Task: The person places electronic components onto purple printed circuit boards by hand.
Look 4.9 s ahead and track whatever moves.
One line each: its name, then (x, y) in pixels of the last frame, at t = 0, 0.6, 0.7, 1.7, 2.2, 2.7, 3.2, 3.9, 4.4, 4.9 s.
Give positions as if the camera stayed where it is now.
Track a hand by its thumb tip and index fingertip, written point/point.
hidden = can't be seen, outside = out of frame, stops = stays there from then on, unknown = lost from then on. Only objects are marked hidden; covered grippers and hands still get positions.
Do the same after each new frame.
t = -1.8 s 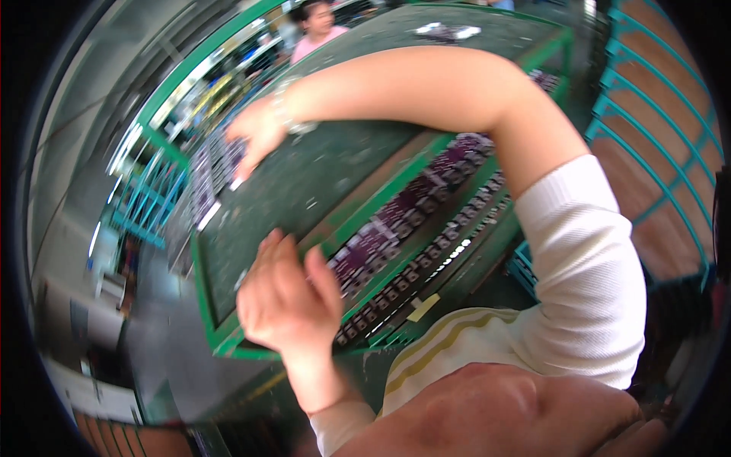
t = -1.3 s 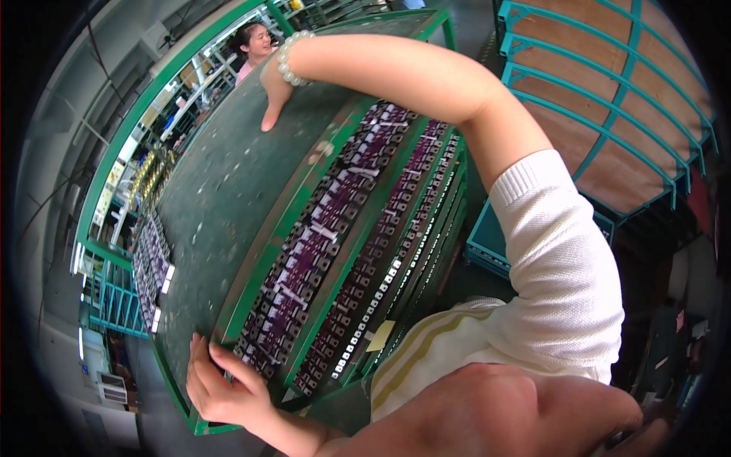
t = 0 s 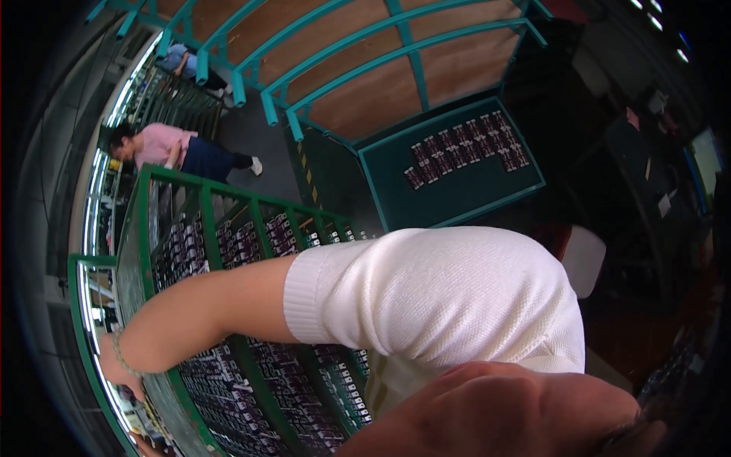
purple circuit board with metal tabs: hidden (121, 435) (120, 432) (163, 450) (170, 447) (170, 448) (171, 448) (168, 439) (165, 449) (171, 454)
left hand: (118, 409)/(129, 414) (139, 456)/(135, 442) (139, 450)/(136, 440) outside/(156, 453) outside/(161, 449) outside/(163, 452) outside/(160, 451) (160, 451)/(159, 443) (154, 437)/(149, 423) (153, 437)/(152, 431)
right hand: (150, 403)/(128, 377) (158, 443)/(95, 402) (156, 442)/(96, 400) (143, 454)/(138, 430) (151, 452)/(148, 429) (151, 455)/(148, 429) (150, 454)/(148, 429) (149, 445)/(147, 421) (139, 412)/(138, 414) (141, 423)/(141, 421)

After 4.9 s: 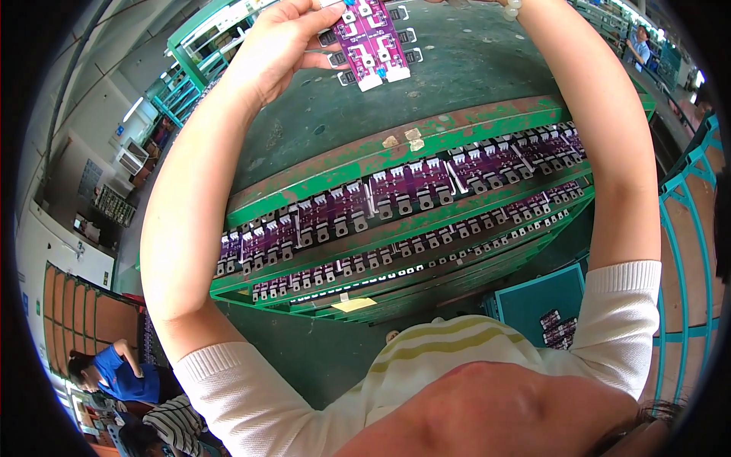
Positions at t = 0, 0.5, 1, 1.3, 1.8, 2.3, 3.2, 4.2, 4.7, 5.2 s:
purple circuit board with metal tabs: (371, 41) (368, 43) (365, 45) (364, 48) (328, 45) (311, 39) (313, 43) (354, 36) (366, 41) (339, 39)
thin flat metal tool: hidden hidden hidden hidden (361, 24) (356, 16) (368, 24) (405, 21) outside outside
left hand: (334, 11)/(343, 12) (334, 12)/(349, 10) (331, 15)/(345, 10) (328, 21)/(338, 13) (300, 13)/(306, 14) (285, 14)/(282, 11) (285, 16)/(286, 15) (330, 6)/(332, 3) (331, 12)/(343, 6) (311, 9)/(315, 1)
right hand: outside (399, 44)/(407, 31) (392, 62)/(408, 43) (392, 47)/(414, 40) (365, 48)/(355, 22) (358, 27)/(349, 10) (377, 34)/(370, 19) (402, 34)/(394, 15) (422, 7)/outside outside

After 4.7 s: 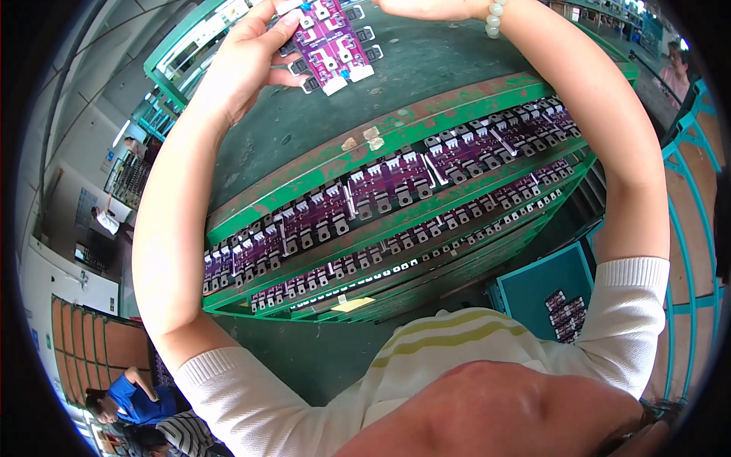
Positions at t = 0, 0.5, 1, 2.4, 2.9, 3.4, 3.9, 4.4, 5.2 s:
purple circuit board with metal tabs: (329, 43) (304, 45) (246, 58) (362, 31) (348, 29) (352, 36) (357, 35) stops
left hand: (291, 20)/(303, 12) (271, 20)/(277, 10) (225, 36)/(234, 30) (322, 58)/outside (327, 46)/(338, 17) (313, 44)/(323, 26) (315, 57)/(330, 26) (310, 54)/(338, 24) (313, 43)/(335, 29)
right hand: (379, 2)/outside outside outside outside/(374, 0) outside outside outside outside outside

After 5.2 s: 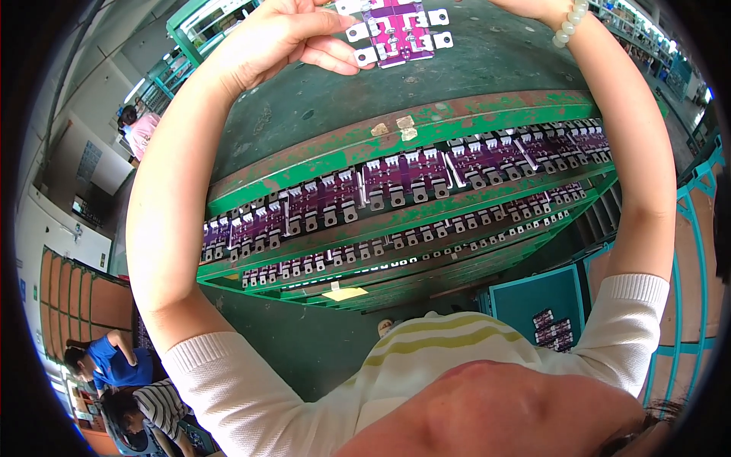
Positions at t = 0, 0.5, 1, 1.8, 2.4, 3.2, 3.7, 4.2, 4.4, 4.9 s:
purple circuit board with metal tabs: (397, 25) (396, 27) (399, 29) (399, 32) (402, 20) (432, 12) outside (351, 13) stops
left hand: (350, 20)/(375, 10) (354, 59)/(390, 7) (370, 64)/outside (365, 61)/(401, 11) (387, 44)/(399, 26) (426, 28)/(421, 31) (364, 6)/(362, 15) (343, 22)/(336, 22) (343, 23)/(331, 21) (325, 25)/(320, 21)

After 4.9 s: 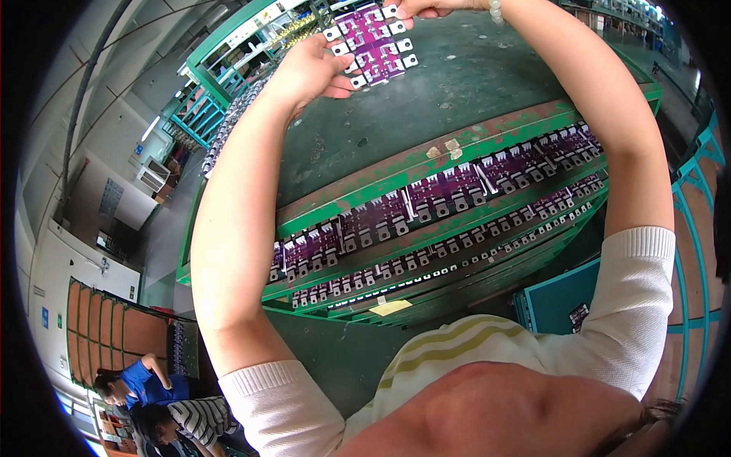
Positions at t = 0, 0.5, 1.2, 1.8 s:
left hand: (353, 56)/(347, 52) (324, 33)/(330, 29) (328, 34)/(334, 35) (333, 42)/(335, 44)

